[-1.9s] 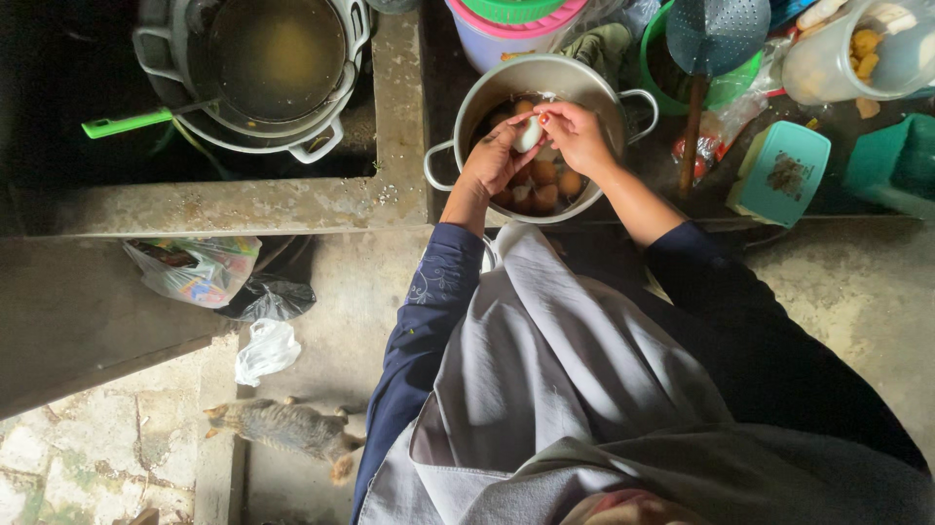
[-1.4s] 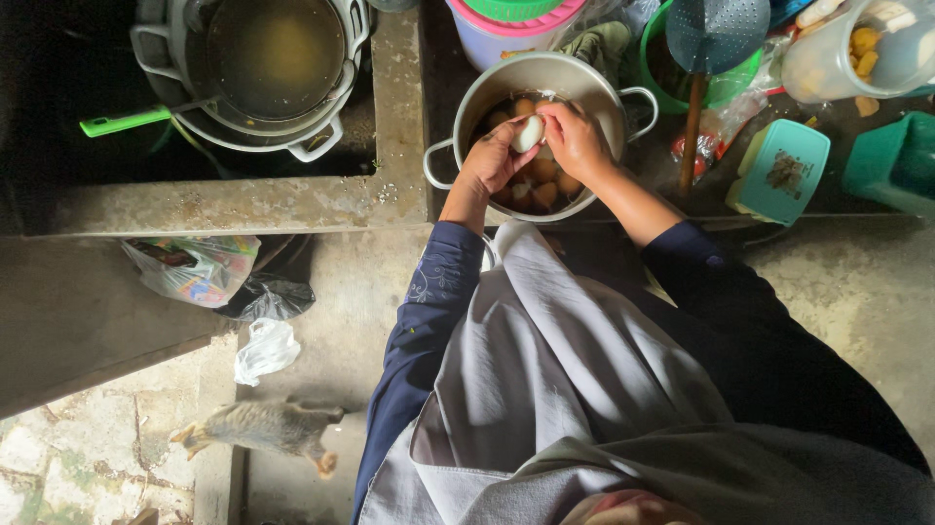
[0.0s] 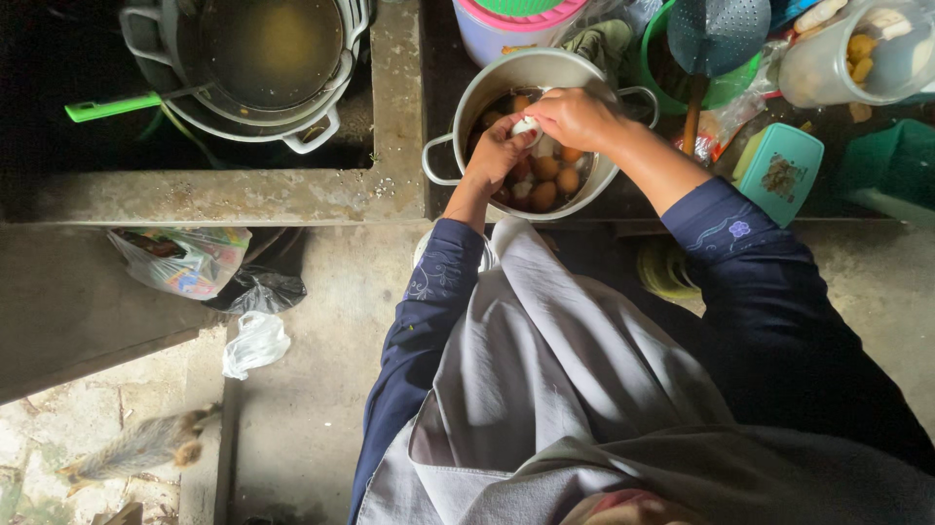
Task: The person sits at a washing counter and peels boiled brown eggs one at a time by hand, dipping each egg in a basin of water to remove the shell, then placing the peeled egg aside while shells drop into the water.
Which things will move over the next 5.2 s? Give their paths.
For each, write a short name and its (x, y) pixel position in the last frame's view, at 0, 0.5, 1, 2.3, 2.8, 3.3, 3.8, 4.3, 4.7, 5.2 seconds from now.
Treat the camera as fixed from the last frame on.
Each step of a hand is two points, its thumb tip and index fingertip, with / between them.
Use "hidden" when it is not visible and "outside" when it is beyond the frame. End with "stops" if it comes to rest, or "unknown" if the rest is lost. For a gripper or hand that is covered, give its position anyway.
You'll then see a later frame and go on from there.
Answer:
right hand: (532, 119)/(523, 112) (531, 120)/(535, 116) (542, 98)/(534, 93) (567, 97)/(558, 95) (572, 69)/(565, 60) (560, 84)/(541, 65) (559, 160)/(559, 158) (534, 173)/(541, 169) (552, 186)/(554, 183) (495, 179)/(502, 166)

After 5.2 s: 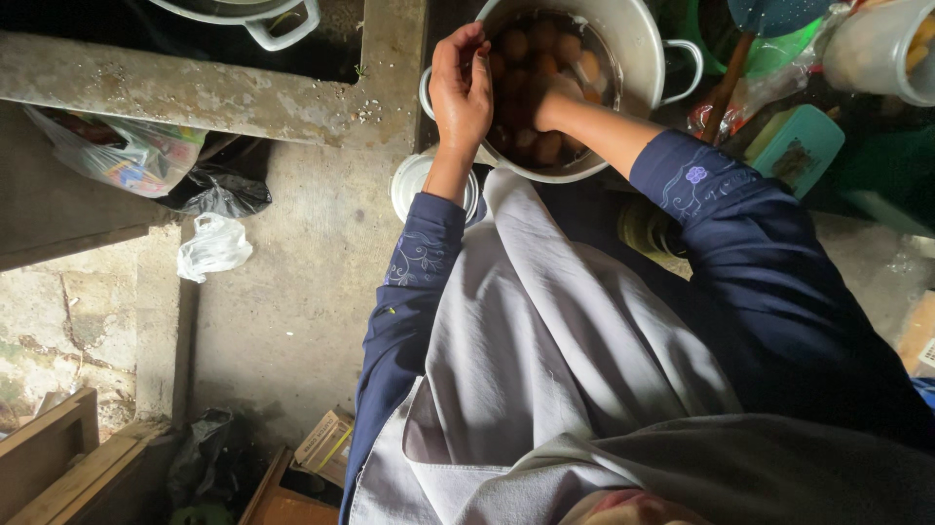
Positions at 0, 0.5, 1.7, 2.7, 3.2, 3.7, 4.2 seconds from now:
brown boiled egg: hidden hidden (538, 53) (536, 47) (529, 48) (531, 46) (524, 27)
left hand: (478, 51)/(474, 27) (477, 41)/(473, 20) (544, 52)/(546, 17) (547, 60)/(537, 22) (544, 64)/(530, 18) (541, 61)/(527, 15) (527, 48)/outside
right hand: (494, 112)/(504, 97) (482, 108)/(486, 100) (574, 54)/(566, 35) (572, 32)/(564, 22) (550, 30)/(552, 19) (576, 12)/(573, 4) (537, 49)/(538, 31)

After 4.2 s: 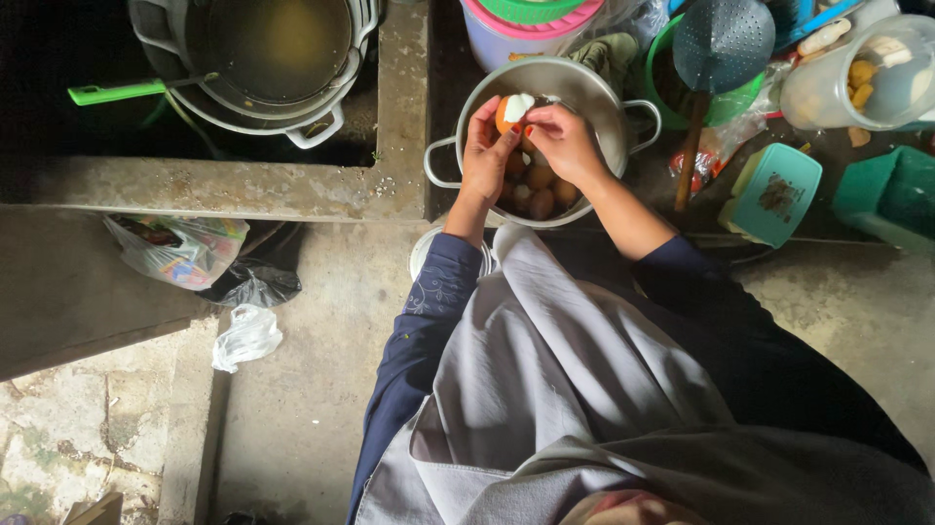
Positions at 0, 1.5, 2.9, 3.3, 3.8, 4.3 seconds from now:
left hand: (517, 127)/(501, 93) (523, 125)/(514, 103) (513, 119)/(522, 101) (517, 120)/(514, 98) (519, 118)/(519, 102) (517, 116)/(522, 100)
right hand: (526, 128)/(525, 114) (526, 121)/(522, 106) (565, 110)/(564, 105) (533, 110)/(532, 100) (546, 123)/(543, 96) (543, 97)/(534, 104)

